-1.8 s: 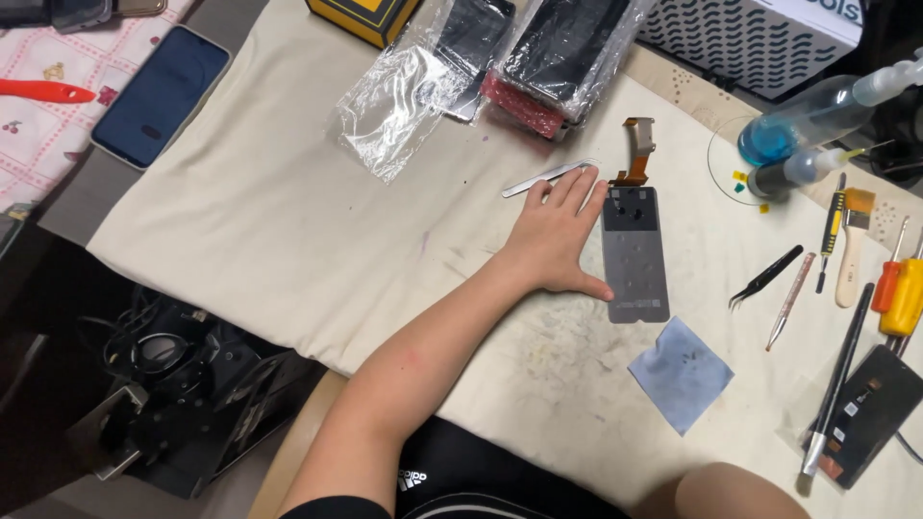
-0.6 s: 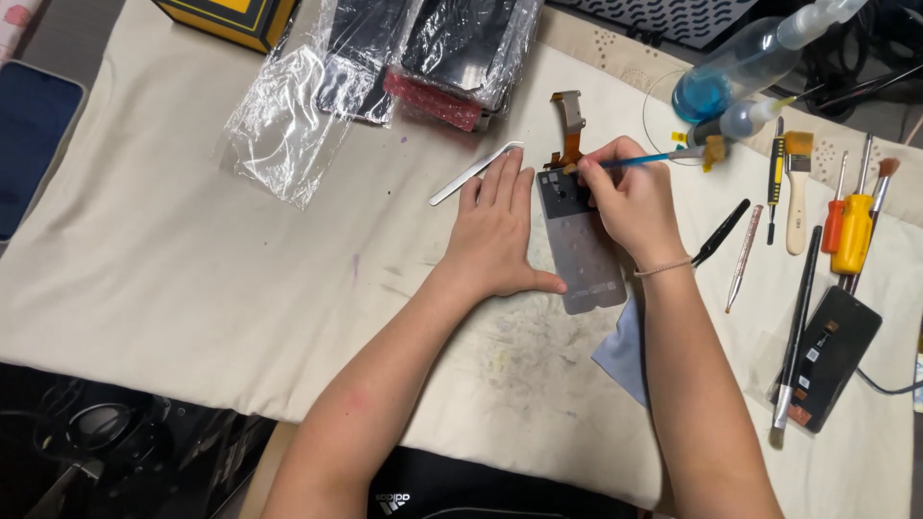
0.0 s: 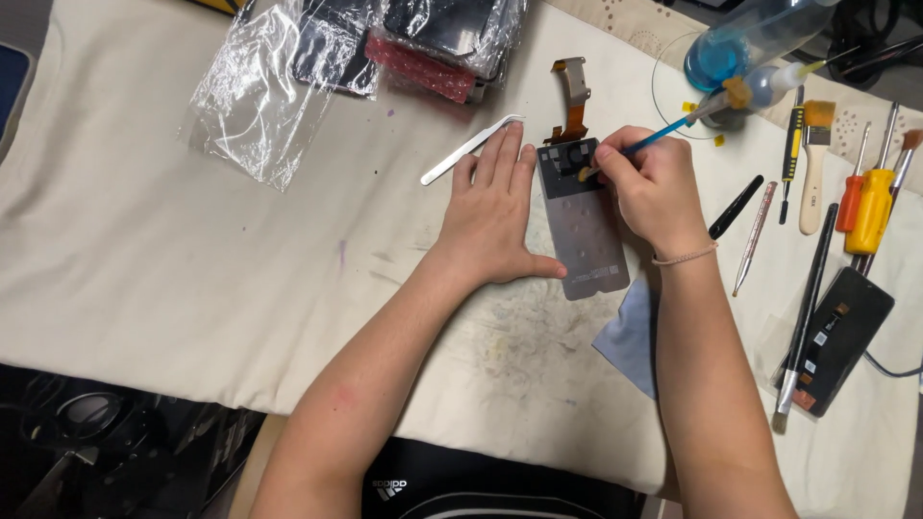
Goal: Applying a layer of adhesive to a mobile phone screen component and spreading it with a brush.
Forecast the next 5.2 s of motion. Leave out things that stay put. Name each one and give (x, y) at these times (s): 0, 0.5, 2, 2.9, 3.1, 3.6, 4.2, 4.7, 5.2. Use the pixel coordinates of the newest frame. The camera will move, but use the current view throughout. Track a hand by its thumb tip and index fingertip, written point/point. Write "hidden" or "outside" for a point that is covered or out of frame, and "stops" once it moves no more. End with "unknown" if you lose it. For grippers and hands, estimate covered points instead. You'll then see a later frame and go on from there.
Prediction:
small blue-handled brush: (660, 134) (653, 141) (659, 137) (677, 127) (675, 143) (675, 146) (656, 148) (646, 153) (631, 149)
right hand: (602, 144)/(593, 156) (589, 146)/(579, 156) (597, 133)/(585, 147) (620, 149)/(606, 167) (615, 139)/(600, 151) (614, 162)/(597, 182) (600, 172)/(583, 191) (589, 176)/(573, 197) (576, 176)/(563, 197)

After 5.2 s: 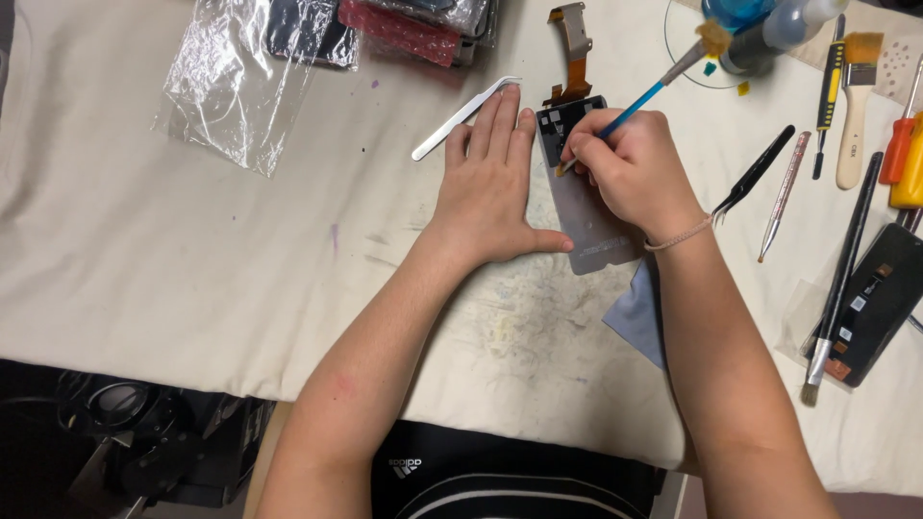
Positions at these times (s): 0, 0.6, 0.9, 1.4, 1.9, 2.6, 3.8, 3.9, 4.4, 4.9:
small blue-handled brush: (640, 102) (678, 103) (637, 103) (631, 95) (633, 87) (637, 133) (695, 141) (681, 136) (696, 142) (702, 151)
left hand: (573, 248)/(526, 114) (575, 248)/(527, 113) (574, 249)/(526, 115) (574, 247)/(527, 111) (574, 248)/(526, 111) (577, 259)/(529, 106) (574, 259)/(538, 113) (576, 263)/(540, 124) (566, 255)/(552, 129) (558, 238)/(550, 124)
right hand: (580, 136)/(566, 161) (614, 148)/(604, 175) (573, 136)/(573, 163) (566, 122)/(555, 128) (571, 133)/(569, 153) (566, 156)/(550, 161) (617, 156)/(599, 167) (617, 165)/(601, 190) (629, 182)/(610, 203) (629, 201)/(623, 209)

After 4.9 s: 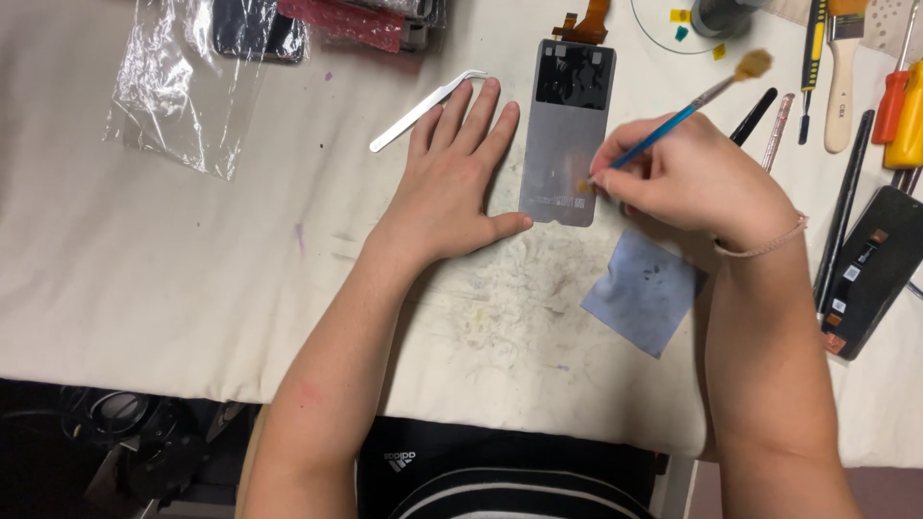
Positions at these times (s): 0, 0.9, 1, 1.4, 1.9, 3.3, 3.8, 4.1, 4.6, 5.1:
phone screen panel with orange flex cable: (567, 133) (567, 133) (567, 133) (567, 133) (567, 133) (567, 133) (567, 133) (597, 93) (600, 94) (579, 150)
small blue-handled brush: (671, 124) (618, 133) (612, 138) (597, 139) (616, 93) (600, 98) (641, 90) (683, 59) (690, 124) (749, 221)
left hand: (532, 225)/(514, 107) (507, 215)/(514, 115) (502, 213)/(513, 114) (525, 259)/(512, 112) (543, 236)/(512, 114) (518, 177)/(512, 119) (591, 201)/(525, 116) (588, 179)/(519, 126) (567, 181)/(506, 130) (529, 221)/(480, 152)
right hand: (599, 182)/(594, 192) (561, 168)/(551, 178) (560, 180)/(552, 195) (543, 182)/(527, 191) (544, 145)/(536, 142) (551, 158)/(537, 156) (566, 135)/(556, 127) (614, 58)/(598, 60) (616, 160)/(612, 155) (799, 319)/(824, 339)

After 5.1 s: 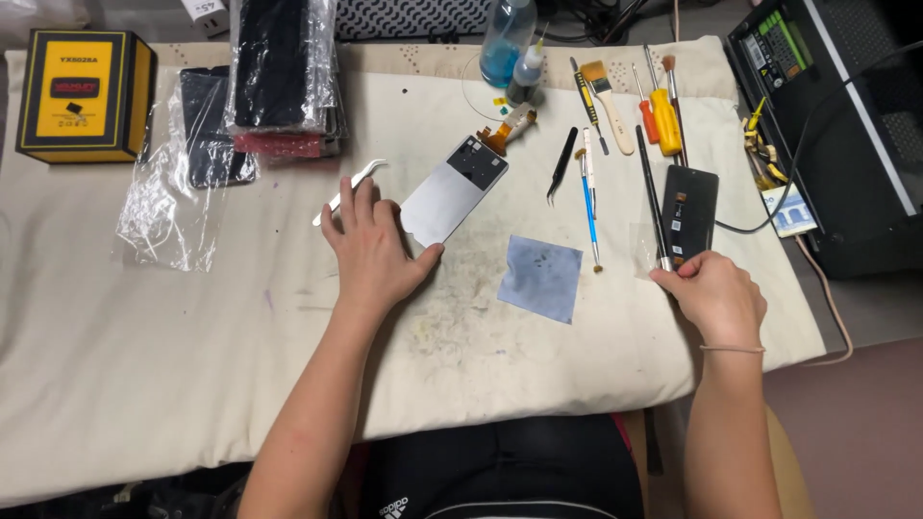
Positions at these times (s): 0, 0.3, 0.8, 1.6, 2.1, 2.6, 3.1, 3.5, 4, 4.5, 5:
long black-handled brush: (653, 202) (696, 217) (545, 244) (526, 259) (552, 259) (566, 268) (575, 260) (594, 233) (572, 248) (543, 248) (539, 232)
left hand: (439, 252)/(391, 214) (424, 269)/(394, 242) (414, 259)/(412, 244) (412, 255)/(407, 241) (412, 256)/(409, 242) (429, 267)/(429, 256) (433, 279)/(433, 251) (436, 283)/(434, 254) (429, 272)/(426, 260) stops
right hand: (656, 272)/(681, 282) (650, 261)/(662, 260) (462, 225)/(448, 218) (453, 238)/(447, 230) (467, 246)/(462, 240) (475, 254)/(472, 254) (488, 243)/(482, 245) (505, 229)/(495, 228) (489, 233)/(478, 228) (475, 234)/(458, 227) (490, 209)/(490, 202)

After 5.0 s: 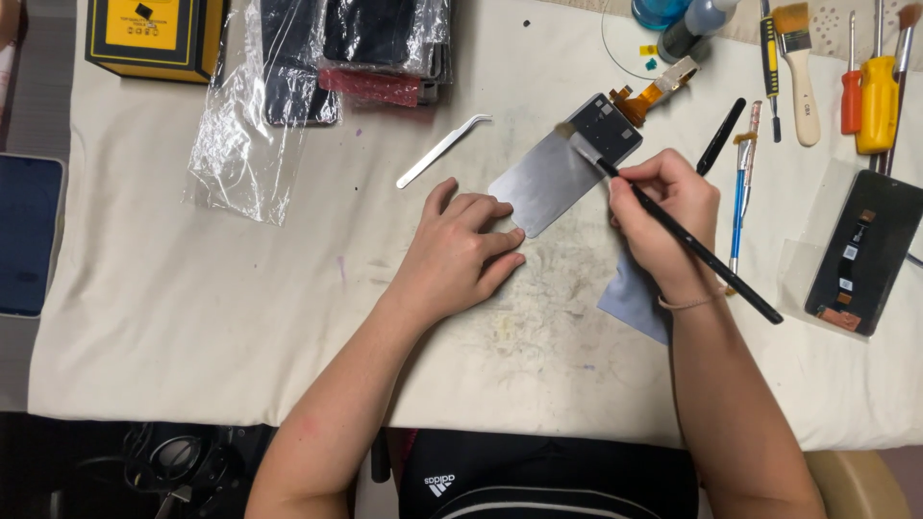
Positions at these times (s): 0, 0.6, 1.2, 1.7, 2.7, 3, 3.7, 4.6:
long black-handled brush: (669, 223) (690, 198) (719, 190) (733, 199) (776, 218) (783, 210) (690, 226) (631, 262)
left hand: (520, 257)/(521, 239) (520, 257)/(519, 241) (519, 257)/(518, 242) (521, 256)/(521, 239) (522, 255)/(520, 241) (500, 225)/(495, 206) (492, 223)/(486, 197) (493, 221)/(488, 198)
right hand: (616, 188)/(617, 178) (646, 161)/(647, 153) (670, 165)/(671, 161) (690, 172)/(688, 172) (699, 184)/(693, 185) (676, 186)/(669, 186) (619, 193)/(619, 181) (561, 228)/(560, 222)

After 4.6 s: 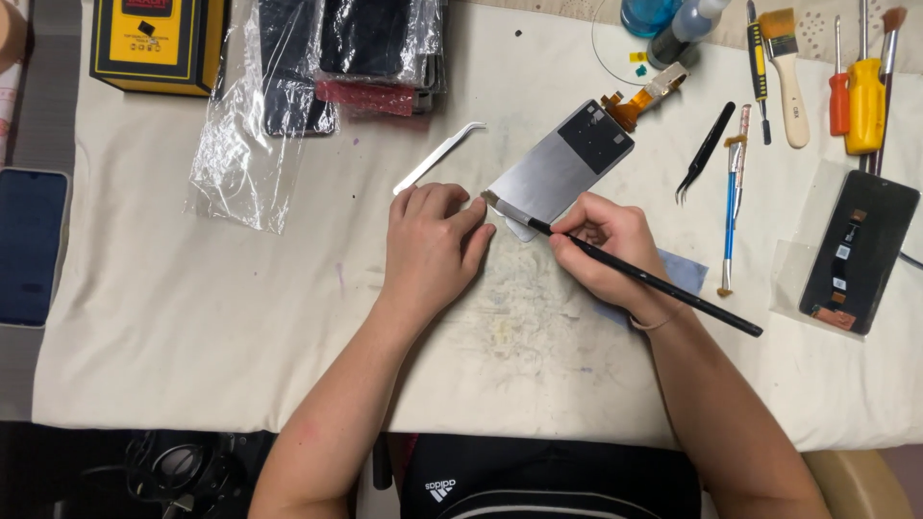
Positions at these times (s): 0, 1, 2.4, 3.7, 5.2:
small blue-handled brush: (730, 215) (730, 215) (730, 215) (430, 131) (444, 137)
long black-handled brush: (622, 265) (632, 253) (803, 197) (808, 234) (808, 234)
small dark adhesive bottle with needle tip: (684, 30) (684, 30) (684, 30) (658, 87) (688, 159)
left hand: (488, 227)/(483, 205) (493, 232)/(486, 202) (543, 309)/(552, 231) (438, 187)/(453, 177) (444, 191)/(460, 181)
right hand: (555, 233)/(554, 228) (574, 221)/(571, 214) (789, 192)/(765, 194) (651, 100)/(655, 65) (701, 159)/(688, 160)

